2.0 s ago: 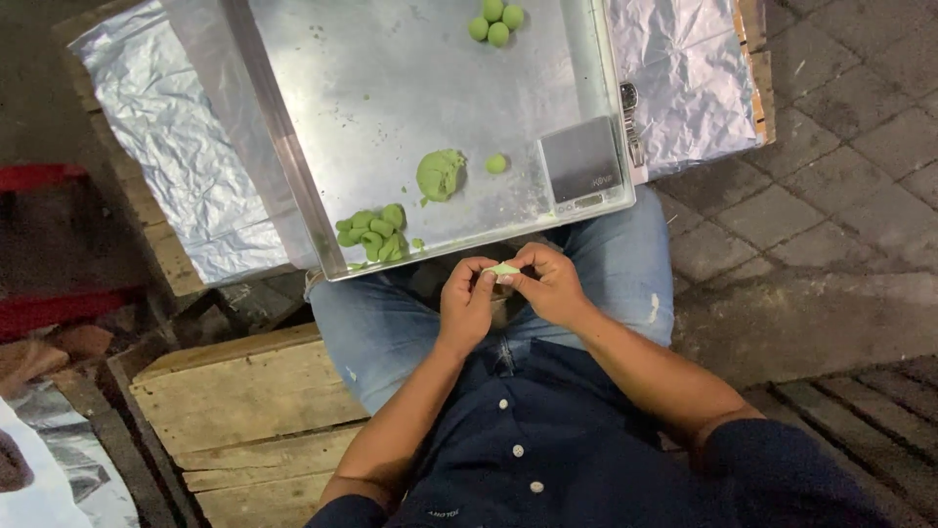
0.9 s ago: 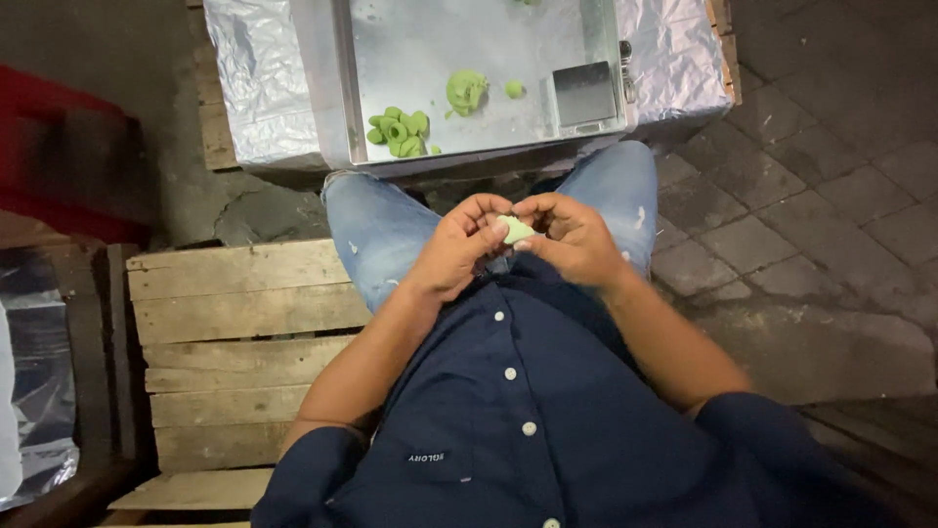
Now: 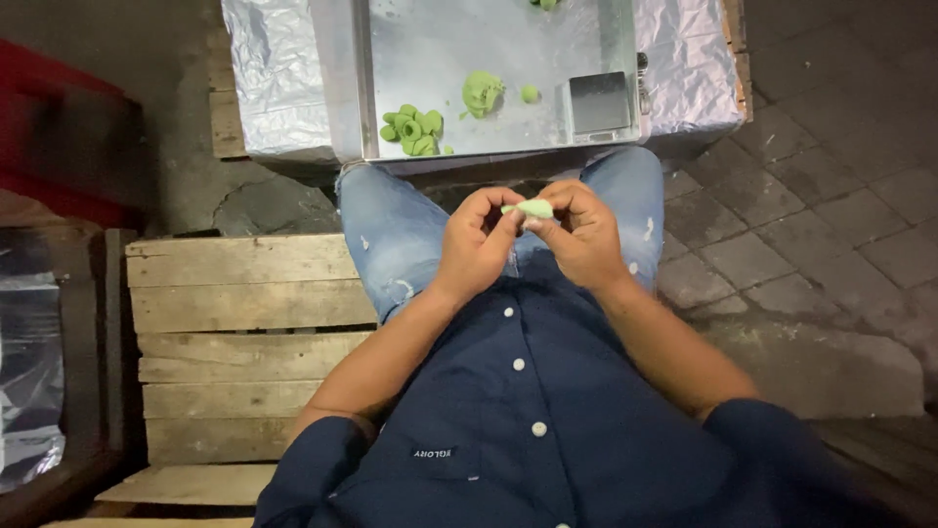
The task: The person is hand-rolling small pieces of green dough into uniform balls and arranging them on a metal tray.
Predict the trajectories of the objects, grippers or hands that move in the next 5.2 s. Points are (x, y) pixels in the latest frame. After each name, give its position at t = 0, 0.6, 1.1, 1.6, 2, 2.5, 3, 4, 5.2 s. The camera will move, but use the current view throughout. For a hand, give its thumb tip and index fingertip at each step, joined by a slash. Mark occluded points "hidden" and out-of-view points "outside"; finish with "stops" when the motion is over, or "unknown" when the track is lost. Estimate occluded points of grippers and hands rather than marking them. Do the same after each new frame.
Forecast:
small piece of green dough: (532, 210) (529, 212) (538, 231) (532, 229) (531, 233) (520, 230) (536, 237) (526, 235) (525, 231)
left hand: (516, 209)/(521, 199) (526, 217)/(524, 197) (528, 233)/(528, 216) (525, 236)/(509, 200) (526, 240)/(531, 222) (510, 221)/(508, 199) (522, 238)/(527, 224) (525, 239)/(526, 222) (512, 229)/(517, 217)
right hand: (531, 216)/(538, 211) (532, 225)/(546, 195) (549, 226)/(554, 213) (532, 241)/(526, 221) (530, 241)/(528, 242) (520, 246)/(524, 203) (534, 245)/(540, 226) (531, 245)/(540, 217) (530, 244)/(536, 236)

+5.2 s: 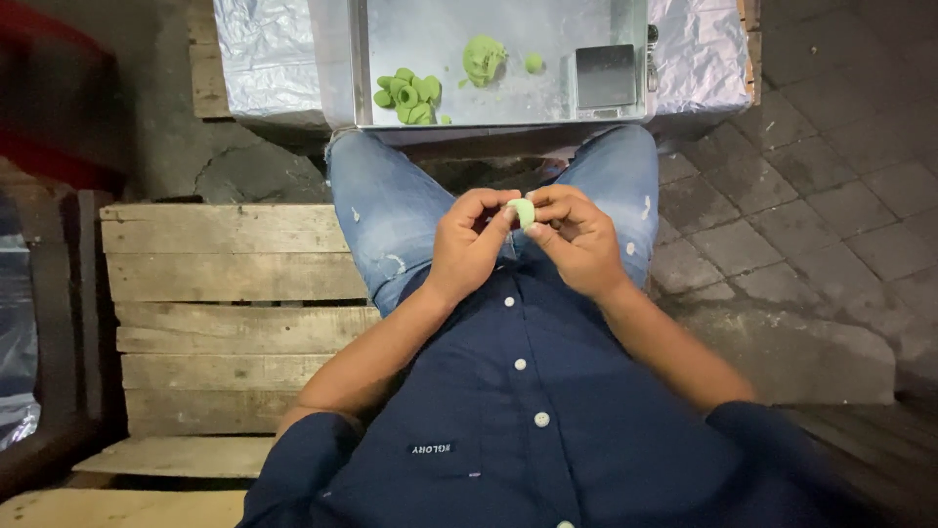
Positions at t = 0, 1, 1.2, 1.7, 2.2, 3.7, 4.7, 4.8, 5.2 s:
small piece of green dough: (523, 213) (537, 212) (529, 215) (523, 212) (525, 225) (514, 223) (507, 203) (505, 196) (512, 211)
left hand: (510, 210)/(516, 198) (530, 228)/(526, 191) (524, 224)/(521, 205) (520, 220)/(519, 197) (515, 207)/(517, 207) (499, 202)/(501, 187) (499, 202)/(501, 190) (493, 196)/(498, 185) (502, 210)/(511, 195)
right hand: (527, 226)/(534, 217) (543, 218)/(545, 203) (536, 219)/(541, 214) (529, 226)/(544, 206) (527, 235)/(532, 200) (516, 235)/(525, 204) (520, 237)/(522, 209) (513, 237)/(507, 230) (524, 219)/(533, 201)

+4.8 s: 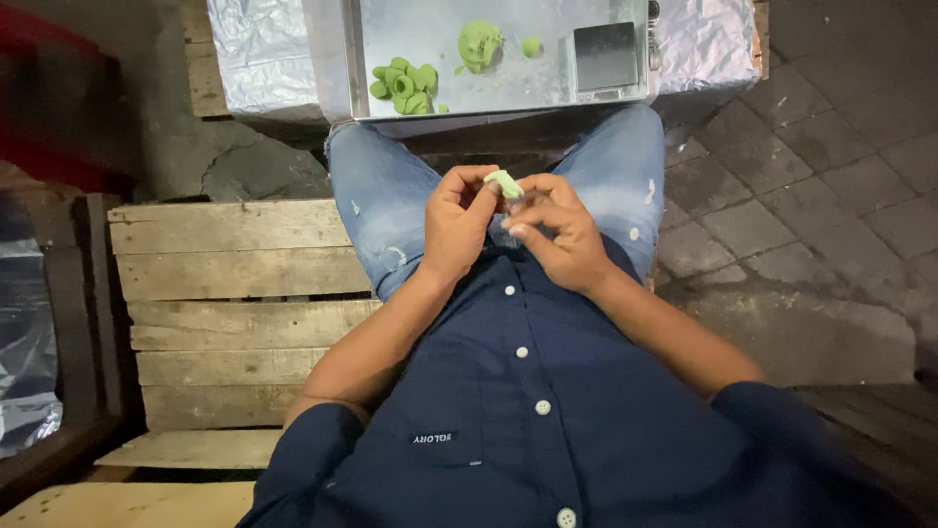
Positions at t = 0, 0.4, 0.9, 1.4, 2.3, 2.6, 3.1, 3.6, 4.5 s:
small piece of green dough: (504, 183) (512, 199) (515, 207) (531, 206) (515, 204) (516, 212) (526, 205) (517, 198) (526, 216)
left hand: (492, 184)/(497, 172) (502, 198)/(511, 182) (502, 196)/(503, 176) (514, 212)/(521, 185) (506, 197)/(516, 190) (501, 193)/(512, 194) (518, 214)/(515, 185) (505, 193)/(512, 182) (507, 195)/(528, 208)
right hand: (513, 225)/(507, 218) (525, 206)/(534, 188) (518, 220)/(517, 183) (531, 213)/(540, 202) (517, 218)/(534, 188) (516, 229)/(517, 184) (528, 212)/(534, 202) (522, 214)/(527, 200) (525, 228)/(526, 194)

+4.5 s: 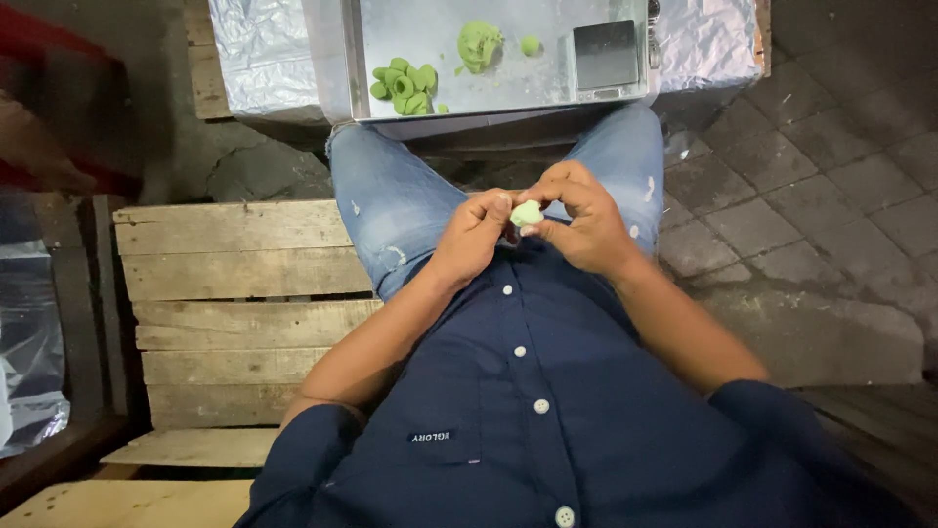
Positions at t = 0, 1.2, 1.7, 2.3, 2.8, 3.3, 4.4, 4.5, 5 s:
small piece of green dough: (526, 214) (518, 202) (523, 219) (513, 195) (518, 207) (527, 205) (521, 194) (522, 197) (523, 216)
left hand: (507, 194)/(528, 207) (507, 198)/(503, 171) (505, 193)/(519, 211) (503, 192)/(507, 180) (508, 197)/(514, 186) (497, 188)/(520, 190) (517, 200)/(517, 179) (515, 198)/(518, 183) (512, 200)/(523, 205)
right hand: (525, 226)/(526, 193) (520, 212)/(527, 186) (521, 229)/(525, 203) (527, 207)/(524, 199) (518, 220)/(526, 190) (528, 214)/(525, 186) (524, 205)/(536, 176) (525, 207)/(533, 182) (526, 230)/(522, 187)

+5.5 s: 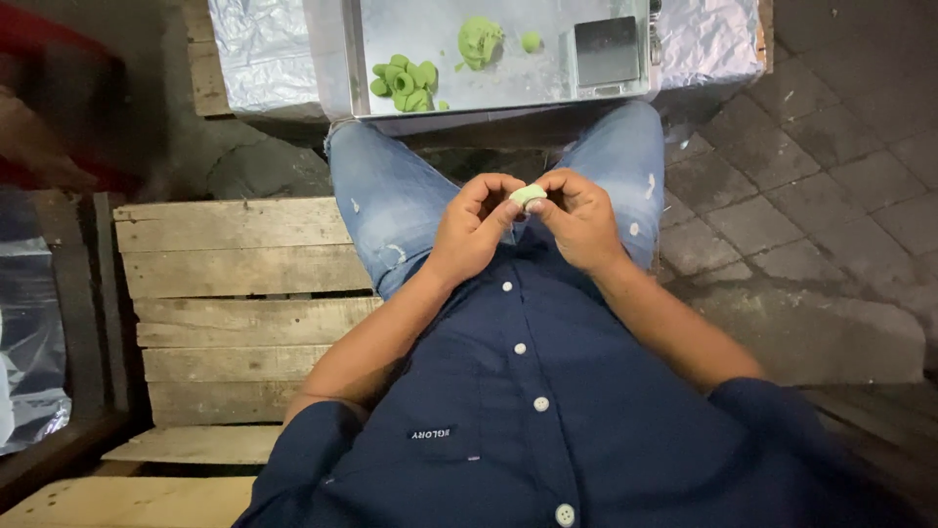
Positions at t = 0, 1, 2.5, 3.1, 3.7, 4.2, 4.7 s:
small piece of green dough: (528, 195) (518, 202) (514, 199) (516, 209) (516, 196) (514, 197) (511, 214)
left hand: (518, 202)/(522, 185) (508, 194)/(505, 167) (521, 207)/(518, 185) (500, 181)/(518, 196) (508, 192)/(512, 182) (521, 202)/(515, 183) (496, 186)/(507, 200)
right hand: (524, 205)/(529, 198) (520, 211)/(524, 182) (517, 211)/(527, 176) (513, 219)/(518, 184) (509, 218)/(530, 171) (516, 213)/(529, 184) (509, 224)/(508, 189)

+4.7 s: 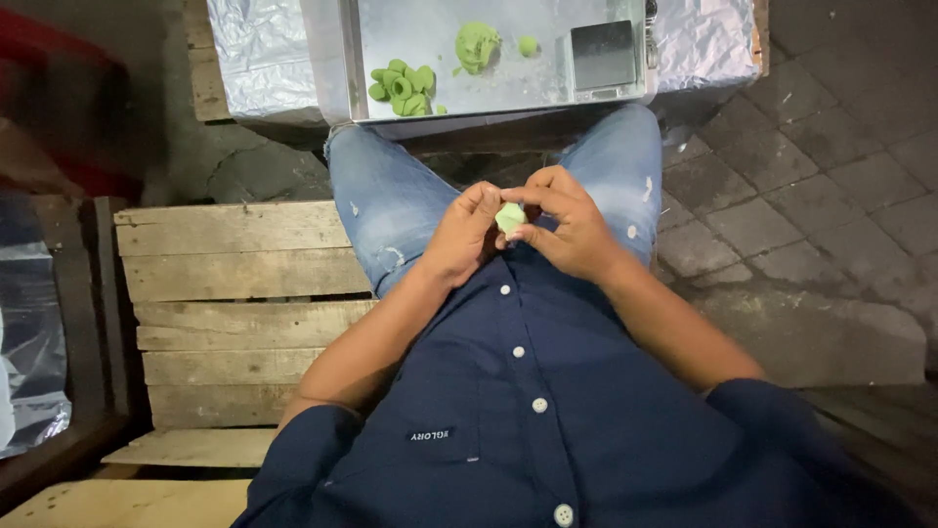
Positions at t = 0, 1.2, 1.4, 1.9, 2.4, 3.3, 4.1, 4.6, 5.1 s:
small piece of green dough: (510, 217) (510, 197) (512, 198) (506, 224) (521, 199) (518, 198) (516, 220) (501, 187) (514, 195)
left hand: (495, 190)/(506, 203) (502, 204)/(508, 181) (513, 200)/(514, 183) (494, 193)/(503, 204) (511, 213)/(512, 183) (513, 213)/(511, 182) (506, 206)/(522, 211) (496, 187)/(499, 175) (513, 199)/(517, 184)
right hand: (507, 227)/(506, 192) (515, 208)/(523, 186) (514, 207)/(527, 180) (507, 232)/(505, 187) (524, 201)/(525, 183) (524, 210)/(533, 184) (519, 230)/(508, 199) (516, 201)/(515, 191) (515, 207)/(528, 182)

